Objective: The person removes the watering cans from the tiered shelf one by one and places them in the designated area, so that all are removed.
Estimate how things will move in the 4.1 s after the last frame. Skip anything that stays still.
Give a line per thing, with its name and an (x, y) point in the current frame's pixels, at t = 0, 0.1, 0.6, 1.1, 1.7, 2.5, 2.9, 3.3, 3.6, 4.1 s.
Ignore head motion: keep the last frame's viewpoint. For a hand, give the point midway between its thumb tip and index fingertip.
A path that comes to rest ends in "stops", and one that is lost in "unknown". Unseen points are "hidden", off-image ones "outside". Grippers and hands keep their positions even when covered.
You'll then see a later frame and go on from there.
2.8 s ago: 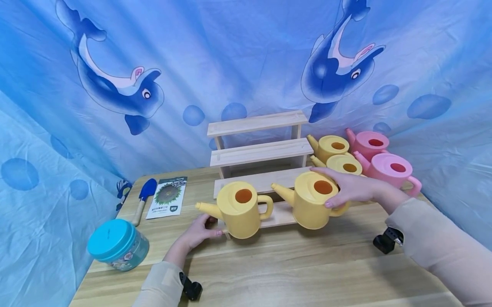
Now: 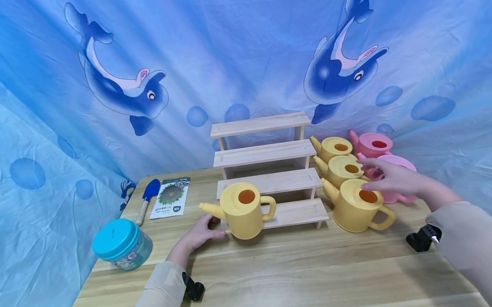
yellow watering can: (243, 211) (243, 211) (243, 211) (243, 211) (243, 211) (246, 210) (251, 208) (263, 202) (274, 190) (301, 172)
right hand: (358, 175) (349, 172) (290, 172) (257, 184) (240, 195) (245, 194) (251, 192) (264, 182) (278, 170) (309, 151)

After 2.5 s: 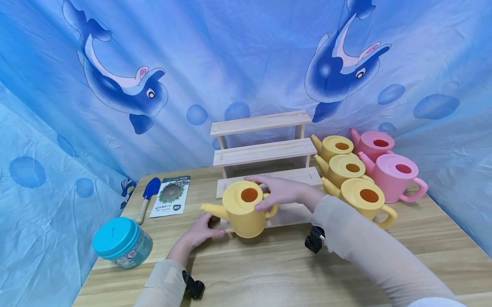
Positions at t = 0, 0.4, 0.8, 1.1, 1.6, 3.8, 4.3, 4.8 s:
yellow watering can: (246, 209) (251, 207) (263, 201) (275, 189) (301, 171) hidden (416, 197) (407, 206)
right hand: (245, 194) (251, 191) (264, 181) (278, 169) (310, 150) unknown

